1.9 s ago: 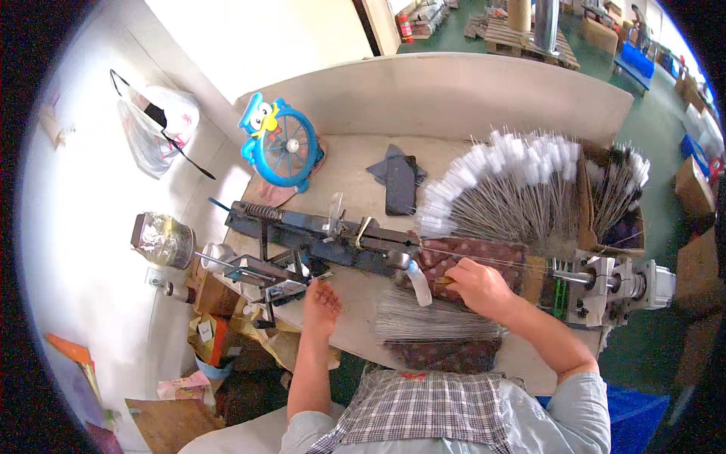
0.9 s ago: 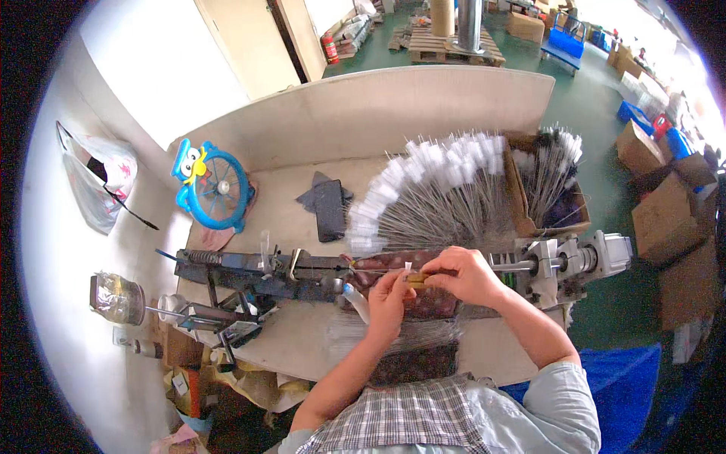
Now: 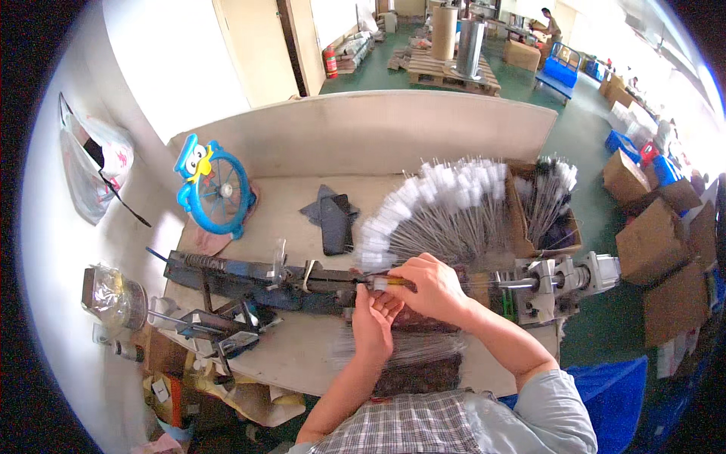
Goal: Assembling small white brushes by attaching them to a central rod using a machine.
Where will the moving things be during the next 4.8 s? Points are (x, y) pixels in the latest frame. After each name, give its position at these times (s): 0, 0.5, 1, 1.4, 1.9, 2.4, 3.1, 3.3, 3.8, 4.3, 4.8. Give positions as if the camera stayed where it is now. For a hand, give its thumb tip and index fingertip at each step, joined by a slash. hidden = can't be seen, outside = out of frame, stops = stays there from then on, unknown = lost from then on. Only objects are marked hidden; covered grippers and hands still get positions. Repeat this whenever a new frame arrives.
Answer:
white machine lever handle: (374, 317) (374, 317) (374, 317) (374, 317) (374, 317) (374, 317) (374, 317) (374, 317) (374, 317) (333, 310) (327, 310)
wire brush stem: (440, 284) (440, 284) (440, 284) (440, 284) (440, 284) (440, 284) (440, 284) (440, 284) (440, 284) (440, 284) (421, 287)
white bristle tuft: (372, 284) (375, 284) (379, 285) (380, 283) (382, 283) (398, 285) stops
left hand: (362, 285)/(386, 285) (373, 291)/(376, 288) (379, 290)/(377, 287) (383, 291)/(381, 288) (381, 289)/(382, 286) (347, 293)/(376, 284) (250, 351)/(259, 351) (198, 364)/(209, 361) (302, 346)/(311, 340) (315, 295)/(346, 303) (479, 291)/(483, 273)
right hand: (392, 290)/(395, 276) (389, 297)/(384, 284) (396, 299)/(390, 284) (400, 297)/(395, 281) (399, 295)/(395, 280) (417, 297)/(415, 290) (452, 333)/(450, 328) (456, 335)/(454, 330) (455, 335)/(454, 328) (460, 324)/(455, 319) (462, 333)/(453, 326)

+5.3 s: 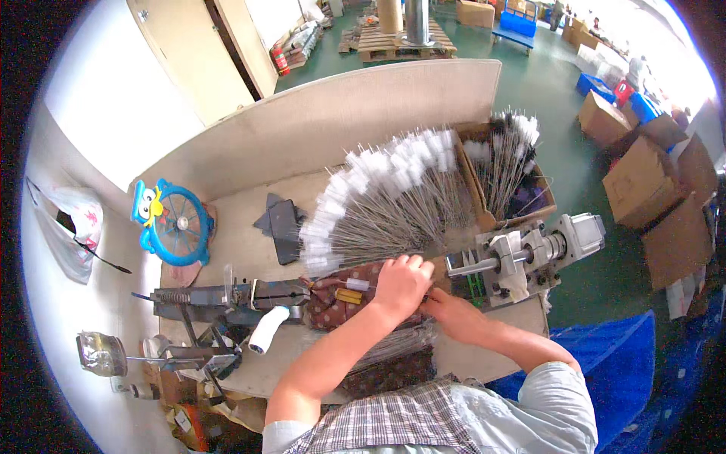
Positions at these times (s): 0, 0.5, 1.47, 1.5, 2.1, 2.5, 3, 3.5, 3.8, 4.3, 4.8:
small yellow brass tool: (348, 295) (348, 295) (348, 295) (348, 295) (348, 295) (348, 295) (348, 295) (346, 306) (345, 313) (358, 280) (382, 294)
white machine lever handle: (268, 329) (268, 329) (268, 329) (268, 329) (268, 329) (277, 327) (330, 322) (323, 322) stops
wire brush stem: (372, 285) (360, 276) hidden hidden hidden hidden hidden hidden hidden hidden hidden
wire brush stem: hidden hidden (388, 280) (387, 283) (369, 294) (397, 281) (340, 290) stops
white bristle tuft: hidden hidden hidden hidden hidden hidden hidden hidden (246, 345) (293, 331) (369, 280)
left hand: (427, 275)/(424, 272) (405, 284)/(404, 282) (415, 270)/(424, 267) (414, 274)/(423, 271) (352, 297)/(365, 290) (278, 324)/(302, 322) (335, 311)/(338, 309) (311, 322)/(305, 317) (243, 347)/(253, 347) (294, 341)/(298, 341) (365, 289)/(369, 285)
right hand: (438, 318)/(427, 308) (439, 315)/(430, 306) (457, 272)/(448, 263) (456, 276)/(447, 265) (387, 294)/(383, 288) (320, 292)/(321, 290) (346, 295)/(338, 287) (366, 308)/(355, 304) (360, 319)/(345, 311) (373, 280)/(366, 269) (397, 291)/(390, 284)

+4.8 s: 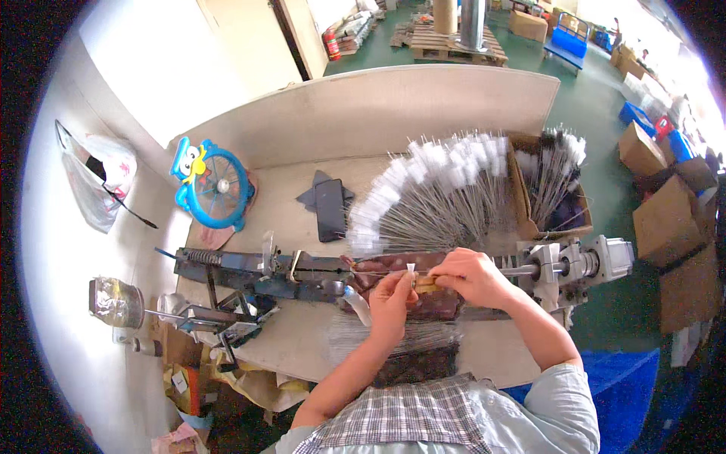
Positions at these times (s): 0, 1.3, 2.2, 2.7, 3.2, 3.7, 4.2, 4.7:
small yellow brass tool: (425, 284) hidden hidden hidden hidden hidden (383, 281) (383, 281)
white bristle tuft: (411, 269) (357, 272) (345, 276) (350, 277) (351, 274) (381, 277) stops
left hand: (406, 277)/(410, 275) (362, 279)/(367, 276) (364, 282)/(366, 277) (365, 279)/(370, 279) (362, 278)/(371, 273) (335, 283)/(372, 271) (251, 339)/(259, 336) (238, 352)/(247, 348)
right hand: (440, 283)/(433, 275) (376, 286)/(372, 268) (386, 287)/(377, 271) (381, 285)/(378, 265) (386, 286)/(382, 268) (411, 284)/(410, 277) (454, 323)/(452, 316) (460, 322)/(462, 317)

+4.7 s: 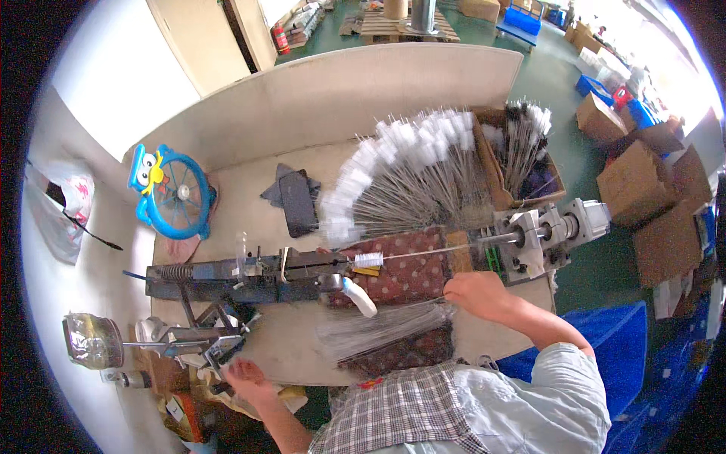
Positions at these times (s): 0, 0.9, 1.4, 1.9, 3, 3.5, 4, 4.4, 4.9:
small yellow brass tool: (366, 270) (366, 270) (366, 270) (366, 270) (366, 270) (366, 270) (367, 280) (368, 288) (390, 259)
white machine lever handle: (358, 297) (358, 297) (358, 297) (358, 297) (343, 295) (348, 296) (341, 295) stops
wire brush stem: (411, 254) (411, 254) (392, 247) hidden hidden hidden hidden hidden hidden
wire brush stem: hidden hidden hidden (414, 271) (428, 249) (418, 250) stops
white bristle tuft: hidden hidden hidden hidden hidden hidden hidden (249, 324) (377, 260)
left hand: (226, 366)/(234, 361) (349, 310)/(376, 313) (449, 239)/(449, 238) (424, 306)/(431, 295) (320, 279)/(340, 280) (359, 288)/(357, 288) (270, 316)/(276, 318) (249, 329)/(255, 329) (374, 273)/(381, 271)
right hand: (450, 299)/(450, 294) (449, 299)/(450, 292) (461, 301)/(447, 292) (460, 254)/(461, 249) (348, 262)/(349, 258) (386, 287)/(378, 285) (382, 286)/(377, 283) (393, 286)/(372, 279) (402, 261)/(398, 249)

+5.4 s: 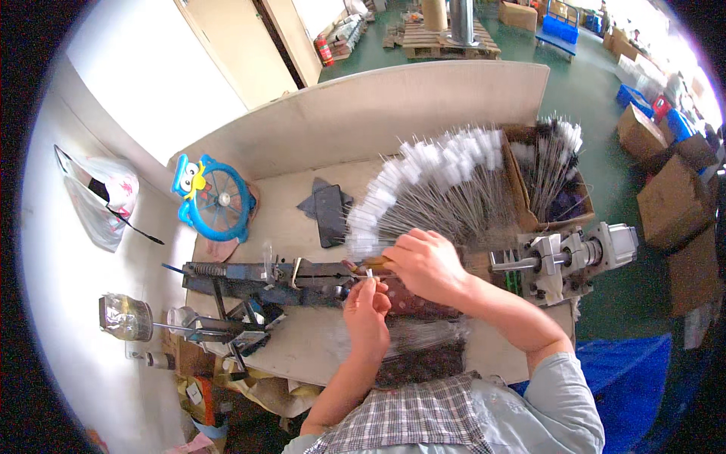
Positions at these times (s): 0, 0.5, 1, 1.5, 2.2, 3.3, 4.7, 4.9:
small yellow brass tool: (375, 261) (387, 278) hidden hidden hidden hidden (378, 283) (390, 284)
left hand: (369, 280)/(374, 281) (363, 280)/(387, 284) (365, 282)/(371, 283) (368, 283)/(368, 279) (373, 282)/(370, 282) (364, 282)/(368, 281) (340, 289)/(371, 276) (359, 301)/(372, 289)
right hand: (394, 268)/(396, 261) (384, 274)/(385, 268) (380, 287)/(377, 269) (383, 290)/(376, 275) (390, 289)/(383, 273) (381, 289)/(375, 274) (409, 288)/(407, 279) (428, 306)/(421, 300)

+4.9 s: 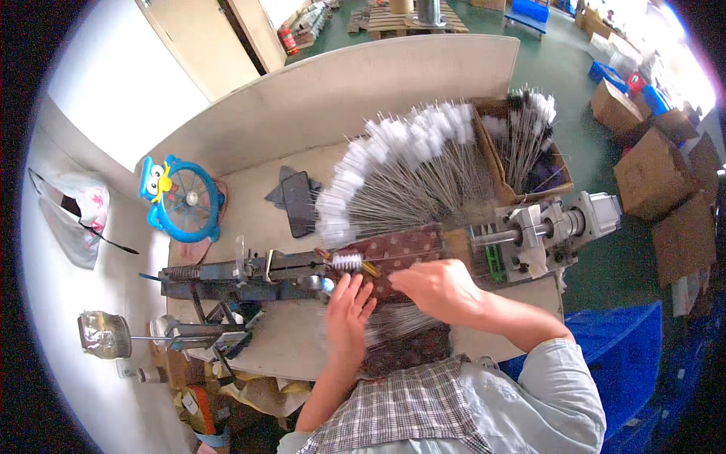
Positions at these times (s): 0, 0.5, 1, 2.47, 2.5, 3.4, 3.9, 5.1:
small yellow brass tool: (370, 268) (370, 268) (370, 268) hidden hidden hidden hidden (394, 255)
white machine lever handle: (328, 286) (328, 286) (328, 286) (328, 286) (328, 286) (341, 298) (340, 300) (335, 297)
wire brush stem: hidden hidden hidden (364, 264) (350, 269) (443, 250) (401, 259) (401, 259)
left hand: (337, 290)/(349, 277) (206, 372)/(216, 368) (307, 318)/(315, 313) (381, 268)/(381, 262) (378, 282)/(377, 276) (352, 288)/(355, 286) (340, 303)/(329, 301) (377, 267)/(383, 265)
right hand: (408, 290)/(399, 284) (445, 301)/(441, 298) (454, 303)/(444, 296) (384, 269)/(385, 262) (368, 271)/(371, 265) (365, 272)/(358, 265) (375, 293)/(369, 289) (406, 258)/(402, 247)

